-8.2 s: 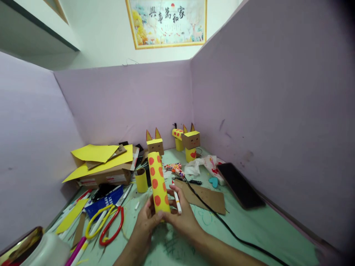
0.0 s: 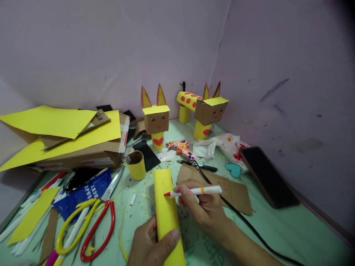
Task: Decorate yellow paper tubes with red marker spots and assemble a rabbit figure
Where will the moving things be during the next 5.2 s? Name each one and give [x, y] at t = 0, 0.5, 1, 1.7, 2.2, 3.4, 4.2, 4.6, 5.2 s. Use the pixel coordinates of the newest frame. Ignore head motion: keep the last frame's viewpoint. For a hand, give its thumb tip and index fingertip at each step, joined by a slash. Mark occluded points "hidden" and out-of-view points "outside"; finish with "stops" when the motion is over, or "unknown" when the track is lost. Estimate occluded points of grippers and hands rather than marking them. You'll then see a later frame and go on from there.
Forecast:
long yellow paper tube with red spots: [167, 217] [167, 217] [166, 217] [164, 216] [165, 218] [161, 217] [159, 214] [158, 211] [160, 208]
white marker with red tip: [194, 192] [197, 184] [199, 186] [200, 188] [195, 201] [188, 200] [202, 180] [202, 189] [193, 207]
right hand: [181, 188]/[172, 196] [186, 179]/[181, 193] [187, 181]/[178, 190] [187, 183]/[178, 192] [181, 198]/[174, 205] [176, 197]/[172, 213] [192, 176]/[182, 177] [191, 186]/[180, 193] [179, 205]/[172, 219]

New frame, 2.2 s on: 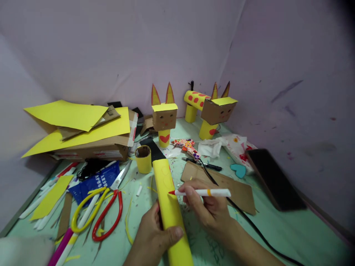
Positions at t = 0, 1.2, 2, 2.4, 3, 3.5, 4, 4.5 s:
long yellow paper tube with red spots: [170, 208] [166, 207] [164, 204] [164, 201] [165, 199] [164, 198] [165, 200] [166, 202]
white marker with red tip: [200, 193] [193, 193] [208, 175] [208, 183] [198, 198] [195, 200] [197, 192] [200, 192]
left hand: [183, 227]/[177, 199] [178, 219]/[175, 197] [166, 201]/[170, 197] [162, 198]/[166, 194] [166, 196]/[169, 190] [163, 196]/[166, 188] [166, 198]/[168, 191] [164, 199]/[168, 194]
right hand: [187, 190]/[179, 195] [182, 189]/[177, 203] [198, 170]/[188, 171] [197, 179]/[186, 186] [185, 195]/[177, 208] [181, 197]/[178, 215] [186, 186]/[183, 205] [189, 186]/[182, 200]

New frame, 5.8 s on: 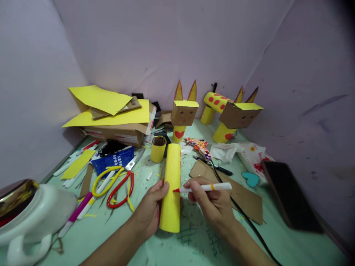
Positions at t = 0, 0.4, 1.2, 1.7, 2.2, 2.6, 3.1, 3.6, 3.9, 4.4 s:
white marker with red tip: [202, 188] [202, 191] [202, 190] [202, 192] [210, 182] [211, 198] [203, 194] [205, 196] stops
right hand: [192, 184]/[184, 193] [191, 186]/[183, 196] [190, 187]/[182, 196] [189, 188]/[183, 197] [199, 177]/[190, 181] [202, 194]/[196, 192] [199, 193]/[192, 192] [198, 194]/[191, 196] stops

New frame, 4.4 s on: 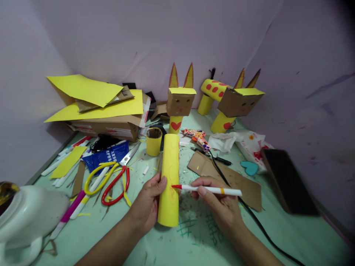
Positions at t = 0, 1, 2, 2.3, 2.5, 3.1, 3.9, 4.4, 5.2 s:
white marker with red tip: [206, 190] [206, 187] [205, 189] [205, 190] [206, 189] [206, 195] [205, 192] [206, 198] [206, 194]
right hand: [198, 187]/[191, 190] [198, 184]/[191, 187] [197, 185]/[191, 188] [198, 186]/[192, 190] [197, 186]/[191, 187] [197, 196]/[193, 194] [196, 192]/[192, 190] [197, 201]/[193, 200] [197, 194]/[192, 194]

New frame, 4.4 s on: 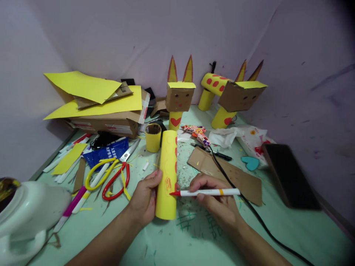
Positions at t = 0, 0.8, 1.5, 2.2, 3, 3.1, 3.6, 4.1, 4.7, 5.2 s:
white marker with red tip: [205, 193] [205, 188] [206, 191] [208, 188] [208, 191] [208, 187] [208, 187] [209, 185] [207, 182] [206, 180]
left hand: [164, 171]/[170, 168] [164, 171]/[170, 169] [166, 172]/[170, 169] [173, 172]/[174, 170] [174, 172]/[175, 172] [173, 172]/[174, 172] [174, 173]/[175, 170] [173, 172]/[173, 171] stops
right hand: [196, 196]/[191, 195] [196, 189]/[191, 189] [197, 192]/[192, 192] [198, 188]/[193, 188] [198, 190]/[194, 190] [198, 187]/[194, 188] [198, 185]/[192, 186] [199, 182]/[194, 185] [199, 180]/[194, 181] [199, 179]/[193, 180]

